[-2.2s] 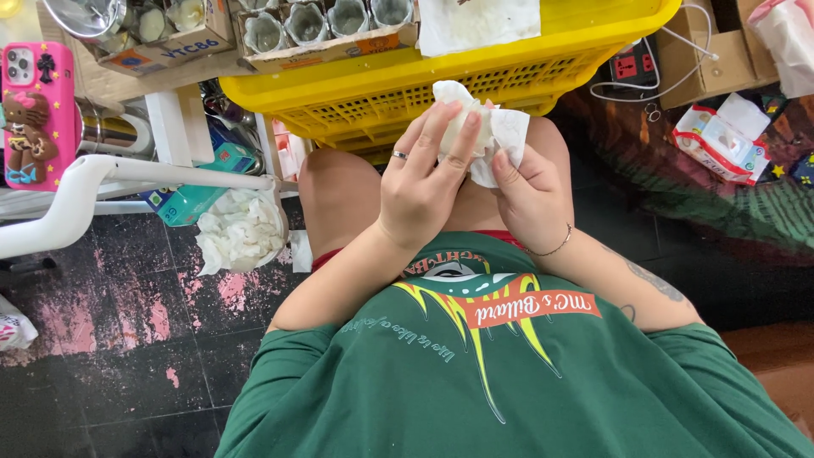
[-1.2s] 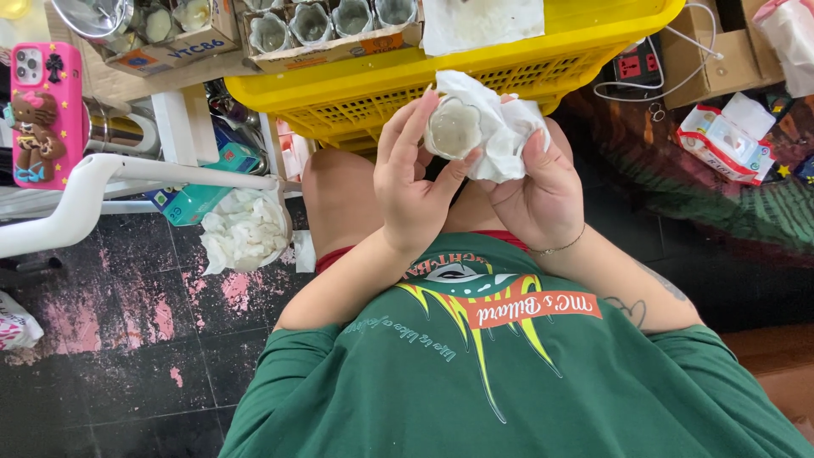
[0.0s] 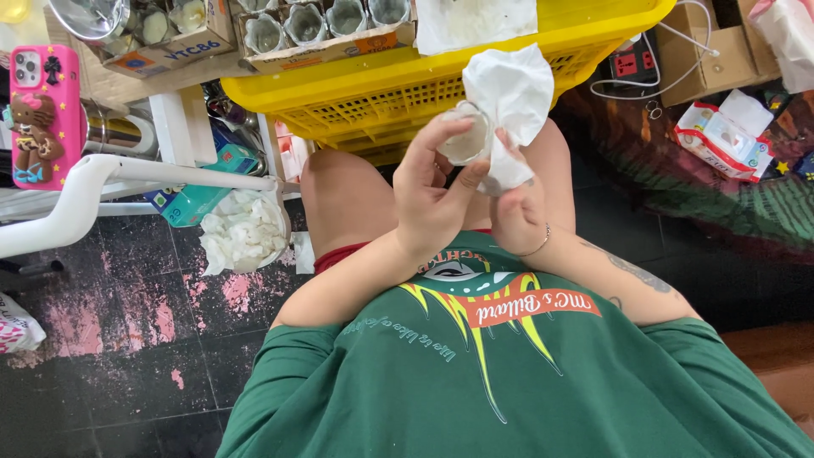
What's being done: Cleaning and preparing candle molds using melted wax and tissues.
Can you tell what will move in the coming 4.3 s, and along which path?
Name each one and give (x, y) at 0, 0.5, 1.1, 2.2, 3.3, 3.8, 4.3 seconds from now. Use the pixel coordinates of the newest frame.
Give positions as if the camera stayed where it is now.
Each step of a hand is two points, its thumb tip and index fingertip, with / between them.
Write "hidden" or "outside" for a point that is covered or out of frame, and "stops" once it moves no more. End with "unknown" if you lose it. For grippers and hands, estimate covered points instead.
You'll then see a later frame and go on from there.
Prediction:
white tissue: (511, 102) (487, 81) (496, 86) (466, 158) (471, 180) (467, 185) (471, 126)
flower-shaped glass candle mold: (463, 135) (470, 133) (481, 128) (507, 148) (504, 169) (499, 169) (483, 162)
left hand: (482, 163)/(457, 117) (485, 162)/(441, 104) (485, 159)/(404, 84) (432, 186)/(466, 130) (516, 202)/(490, 126) (499, 199)/(495, 144) (480, 180)/(480, 132)
right hand: (514, 194)/(492, 139) (510, 152)/(501, 110) (513, 146)/(520, 107) (533, 125)/(488, 115) (522, 115)/(470, 124) (510, 124)/(483, 130) (498, 124)/(475, 118)

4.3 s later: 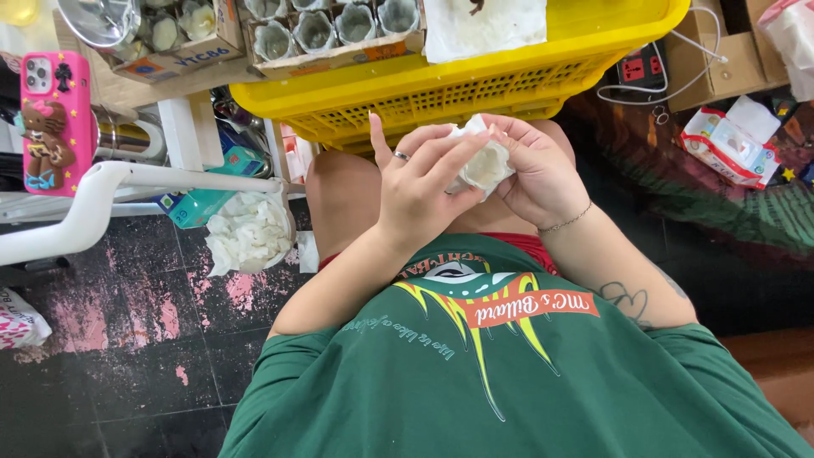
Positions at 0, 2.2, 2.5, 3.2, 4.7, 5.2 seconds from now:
white tissue: (473, 129) (534, 119) (526, 121) (559, 113) (504, 170) (569, 141)
flower-shaped glass candle mold: hidden hidden hidden (531, 124) (483, 176) (465, 173)
left hand: (482, 183)/(481, 135) outside unknown
right hand: (500, 127)/(477, 120) (561, 115)/(575, 78) (558, 116)/(565, 79) (594, 104)/(554, 71) (521, 172)/(501, 130) (610, 129)/(594, 118)

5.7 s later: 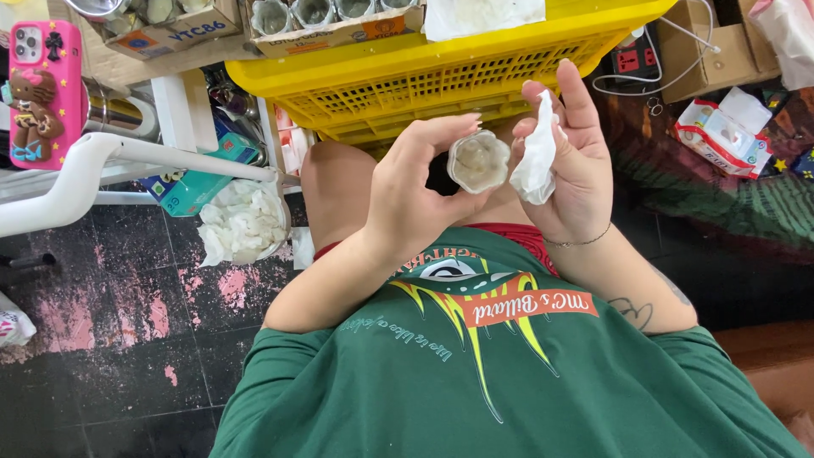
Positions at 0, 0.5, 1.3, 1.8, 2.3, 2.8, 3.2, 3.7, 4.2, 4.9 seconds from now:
white tissue: (537, 155) (512, 170) (532, 160) (539, 157) (545, 163) (553, 175) (550, 196) (605, 200) (573, 198) (583, 218)
flower-shaped glass candle mold: (478, 162) (482, 155) (512, 150) (511, 155) (511, 157) (495, 155) (498, 161) (491, 159) (492, 165) (488, 170)
left hand: (488, 187)/(473, 121) (496, 183)/(479, 126) (491, 177)/(494, 142) (522, 187)/(490, 113) (508, 197)/(485, 114) (487, 191)/(470, 137) (490, 196)/(479, 143) (471, 184)/(477, 144) (469, 189)/(477, 143) (452, 187)/(471, 149)
right hand: (554, 127)/(566, 67) (558, 130)/(493, 104) (569, 176)/(539, 92) (560, 168)/(538, 102) (591, 136)/(532, 106) (615, 135)/(547, 150) (590, 190)/(555, 169) (689, 172)/(612, 176) (646, 156)/(583, 181) (628, 233)/(595, 202)

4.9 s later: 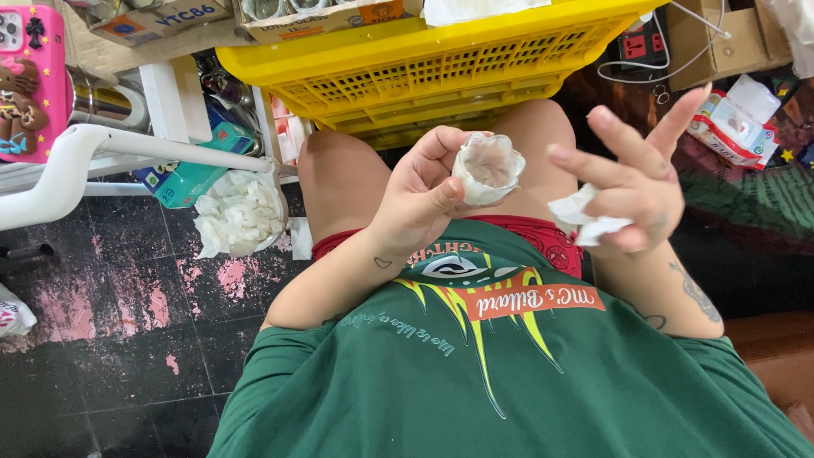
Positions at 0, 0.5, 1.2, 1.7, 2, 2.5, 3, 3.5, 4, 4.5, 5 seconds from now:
white tissue: (585, 216) (569, 215) (568, 213) (621, 189) (600, 88) (585, 68) (573, 50) (561, 34) (574, 125) (519, 150) (506, 166)
flower-shaped glass candle mold: (488, 167) (488, 166) (494, 180) (496, 176) (474, 169) (435, 158) (434, 147) (441, 148) (468, 154) (494, 166) (486, 152)
left hand: (451, 184)/(471, 145) (481, 209)/(471, 139) (476, 206)/(484, 149) (480, 214)/(480, 146) (460, 205)/(462, 141) (425, 189)/(422, 129) (424, 176)/(421, 119) (431, 178)/(430, 115) (480, 192)/(464, 117) (495, 189)/(484, 141) (486, 166)/(476, 127)
right hand: (632, 231)/(598, 199) (621, 206)/(576, 196) (609, 219)/(576, 196) (686, 133)/(614, 178) (621, 56)/(603, 70) outside outside outside (606, 85)/(583, 101) (536, 111)/(477, 91) (525, 119)/(471, 100)

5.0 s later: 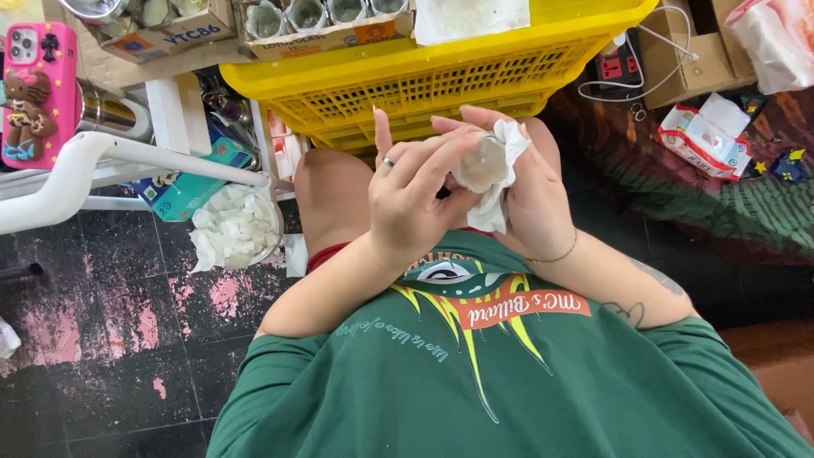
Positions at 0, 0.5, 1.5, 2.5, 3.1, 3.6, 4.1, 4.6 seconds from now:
white tissue: (500, 176) (486, 181) (513, 178) (552, 132) (509, 166) (537, 194) (510, 159) (514, 145)
flower-shaped glass candle mold: (481, 162) (469, 148) (494, 162) (470, 170) (470, 164) (466, 167) (476, 176) (461, 166)
left hand: (480, 175)/(471, 137) (479, 173)/(455, 127) (504, 194)/(491, 137) (485, 204)/(446, 139) (480, 185)/(461, 127) (482, 203)/(445, 125) (485, 187)/(458, 132) (479, 193)/(420, 104)
right hand: (517, 131)/(466, 112) (508, 150)/(475, 100) (538, 138)/(471, 112) (576, 106)/(557, 108) (527, 164)/(495, 117) (533, 174)/(546, 128) (515, 187)/(502, 128) (521, 160)/(514, 118)

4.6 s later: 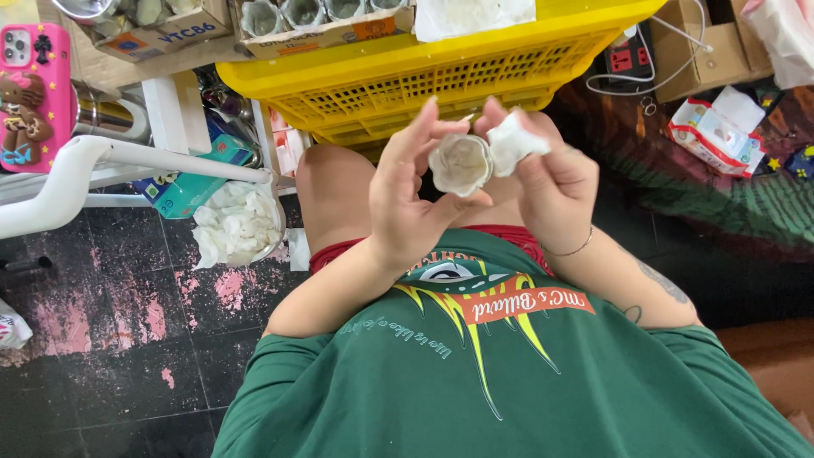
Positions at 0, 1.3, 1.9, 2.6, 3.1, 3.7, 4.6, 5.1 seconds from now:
white tissue: (515, 142) (500, 172) (534, 154) (525, 146) (531, 151) (533, 154) (509, 228) (496, 252)
flower-shaped glass candle mold: (460, 164) (451, 179) outside hidden hidden hidden hidden hidden
flower-shaped glass candle mold: hidden hidden hidden hidden hidden outside (461, 102) (476, 126)
left hand: (479, 191)/(419, 102) (475, 199)/(451, 145) outside outside outside outside (479, 119)/(443, 71) (487, 136)/(456, 100)
right hand: (522, 158)/(515, 115) (517, 154)/(494, 169) (561, 139)/(533, 140) (543, 133)/(533, 130) (551, 136)/(540, 136) (552, 140)/(539, 138) (524, 227)/(525, 231) (507, 245)/(505, 250)

